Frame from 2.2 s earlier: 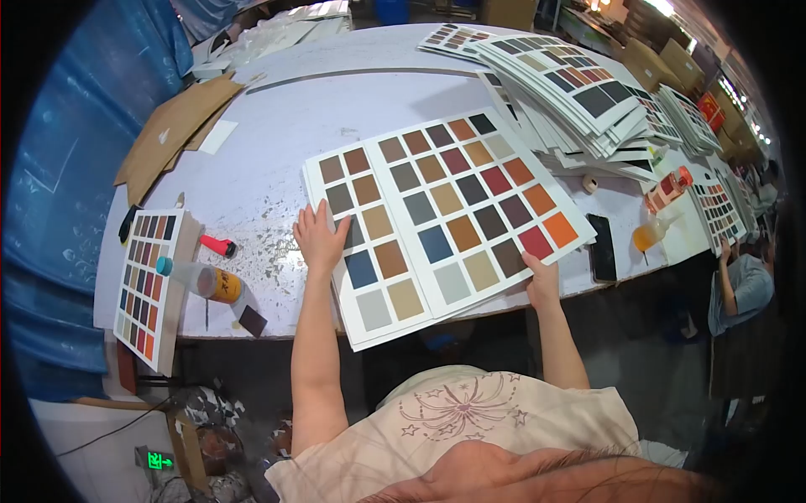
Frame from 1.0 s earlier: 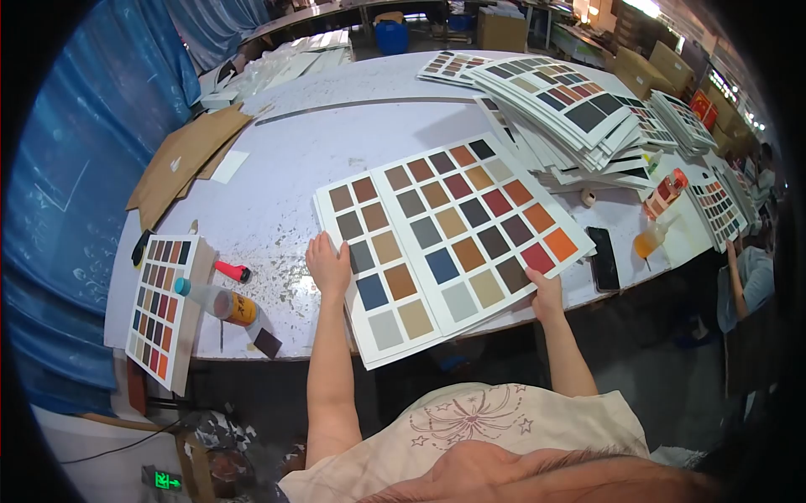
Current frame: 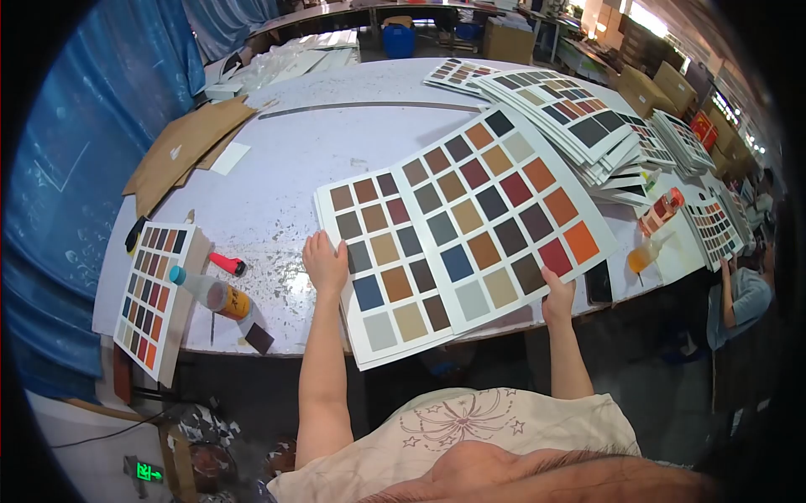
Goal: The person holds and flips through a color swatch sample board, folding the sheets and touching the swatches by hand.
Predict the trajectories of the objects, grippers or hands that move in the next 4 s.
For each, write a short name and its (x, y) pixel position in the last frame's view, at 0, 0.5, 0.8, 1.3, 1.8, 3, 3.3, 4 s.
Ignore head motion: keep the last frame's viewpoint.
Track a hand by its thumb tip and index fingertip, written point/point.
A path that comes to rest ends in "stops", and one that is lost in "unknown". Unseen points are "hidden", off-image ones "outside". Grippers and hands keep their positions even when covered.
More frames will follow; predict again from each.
color swatch sheet: (384, 264) (384, 264) (384, 264) (381, 260) (387, 259) (418, 265) (429, 266) (429, 266)
right hand: (545, 270)/(551, 252) (532, 283)/(536, 262) (535, 283)/(536, 260) (534, 272)/(535, 256) stops

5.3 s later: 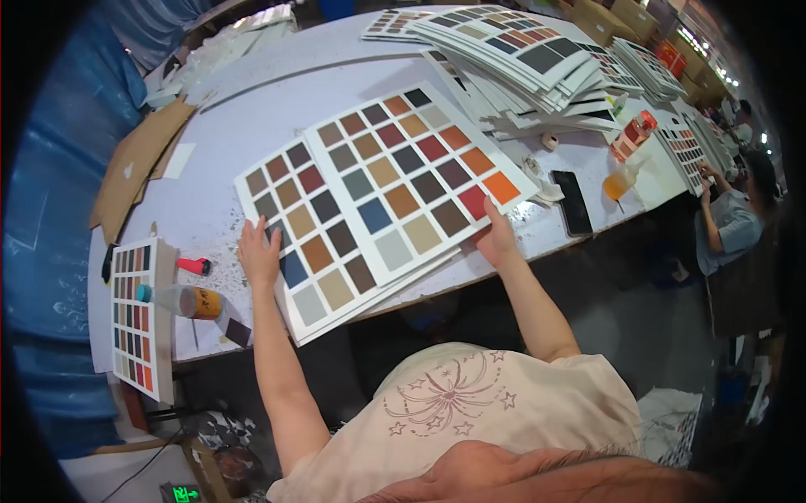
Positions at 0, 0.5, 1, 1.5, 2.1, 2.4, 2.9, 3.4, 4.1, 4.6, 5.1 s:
color swatch sheet: (408, 174) (388, 143) (315, 226) (315, 228) (336, 205) (332, 198) (336, 199) (337, 191) stops
color swatch sheet: (309, 236) (309, 236) (309, 236) (399, 201) (421, 181) stops
left hand: (277, 232)/(262, 218) (317, 259)/(285, 235) (315, 291)/(313, 282) (330, 299)/(323, 288) (335, 270)/(328, 260) (331, 269)/(328, 261) (340, 264)/(328, 252) (350, 264)/(337, 254) stops
right hand: (485, 199)/(477, 190) (476, 197)/(463, 191) (378, 316)/(367, 338) (413, 190)/(413, 186) (439, 187)/(436, 183) (447, 187)/(448, 179) (447, 189)/(453, 165) stops

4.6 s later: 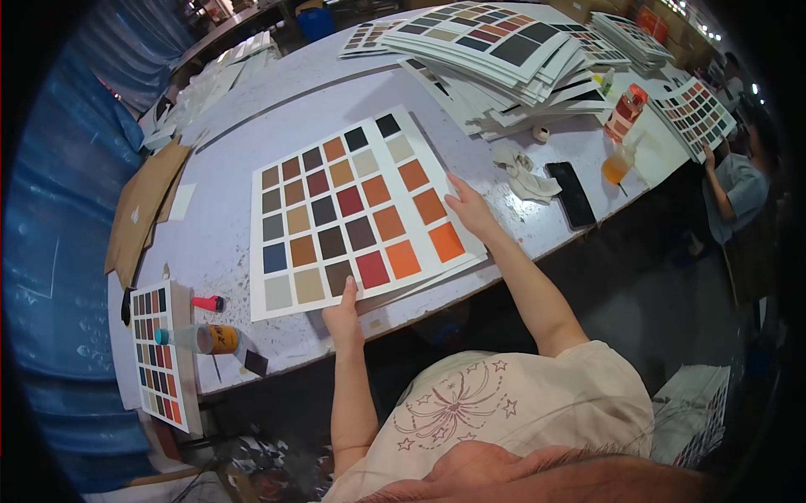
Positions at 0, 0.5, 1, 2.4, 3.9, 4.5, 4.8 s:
color swatch sheet: (338, 218) (336, 217) (337, 216) (336, 216) (310, 228) stops
left hand: (352, 280)/(340, 271) (354, 281)/(342, 272) (348, 280)/(338, 271) (355, 287)/(346, 277) (321, 300)/(313, 287) stops

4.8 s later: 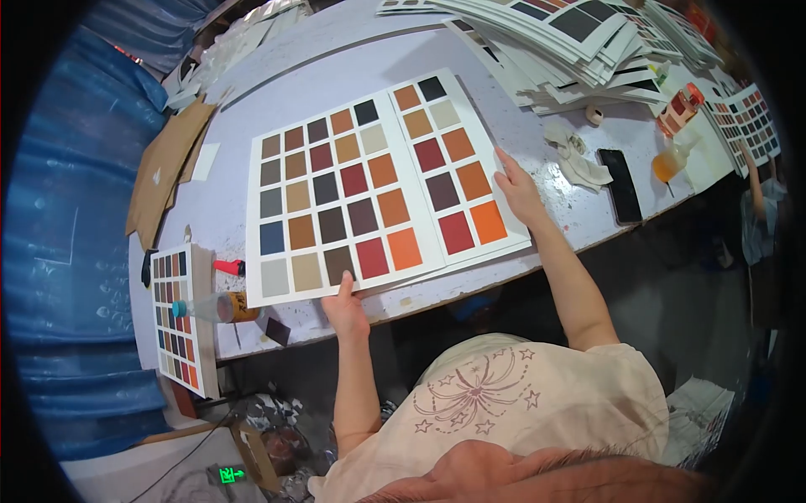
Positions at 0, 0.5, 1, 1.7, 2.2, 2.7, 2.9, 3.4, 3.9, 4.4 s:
color swatch sheet: (340, 196) (339, 200) (340, 198) (340, 198) (339, 197) (339, 197) (339, 198) (338, 198) (354, 162) (404, 183)
left hand: (348, 274)/(336, 260) (350, 272)/(338, 260) (349, 273)/(337, 262) (349, 273)/(338, 261) (348, 272)/(339, 261) (349, 274)/(338, 262) (347, 273)/(340, 261) (346, 275)/(336, 260) (362, 262)/(367, 252) (408, 277)/(440, 280)
right hand: (498, 175)/(499, 148) (496, 176)/(498, 151) (495, 177)/(499, 149) (495, 177)/(498, 148) (494, 178)/(498, 149) (495, 178)/(499, 150) (495, 178)/(499, 150) (501, 167)/(503, 146) (504, 168)/(483, 166) (489, 192)/(476, 179)

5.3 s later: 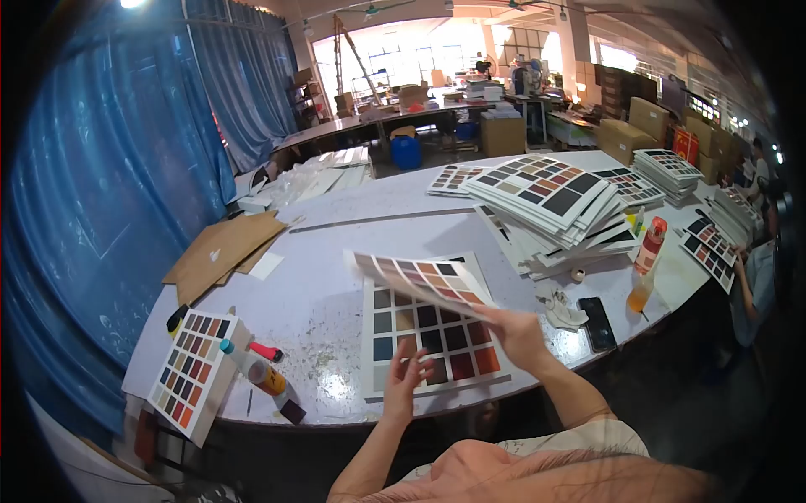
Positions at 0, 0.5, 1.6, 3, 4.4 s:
color swatch sheet: (422, 279) hidden (343, 351) (351, 369) (352, 368)
color swatch sheet: hidden (405, 316) (438, 321) (447, 335) (448, 336)
left hand: (414, 361)/(402, 342) (297, 379)/(306, 367) (369, 389)/(362, 367) (340, 349)/(339, 346) (334, 353)/(339, 341)
right hand: (491, 323)/(482, 311) (503, 303)/(493, 302) (563, 282)/(529, 277) (487, 365)/(490, 355) (491, 372)/(493, 359)

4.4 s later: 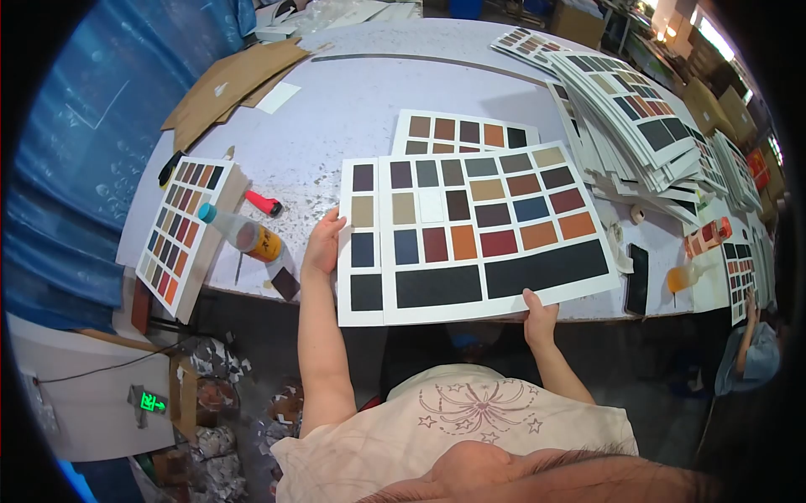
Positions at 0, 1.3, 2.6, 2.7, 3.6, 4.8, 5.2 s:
color swatch sheet: (364, 241) (363, 242) (376, 241) (377, 240) (380, 241) (389, 241) (389, 240)
color swatch sheet: (491, 229) (492, 228) (512, 231) (512, 232) (530, 217) (539, 228) (538, 228)
right hand: (526, 293)/(533, 276) (531, 289)/(535, 274) (547, 290)/(555, 274) (547, 290)/(555, 275) (569, 284)/(581, 264) stops

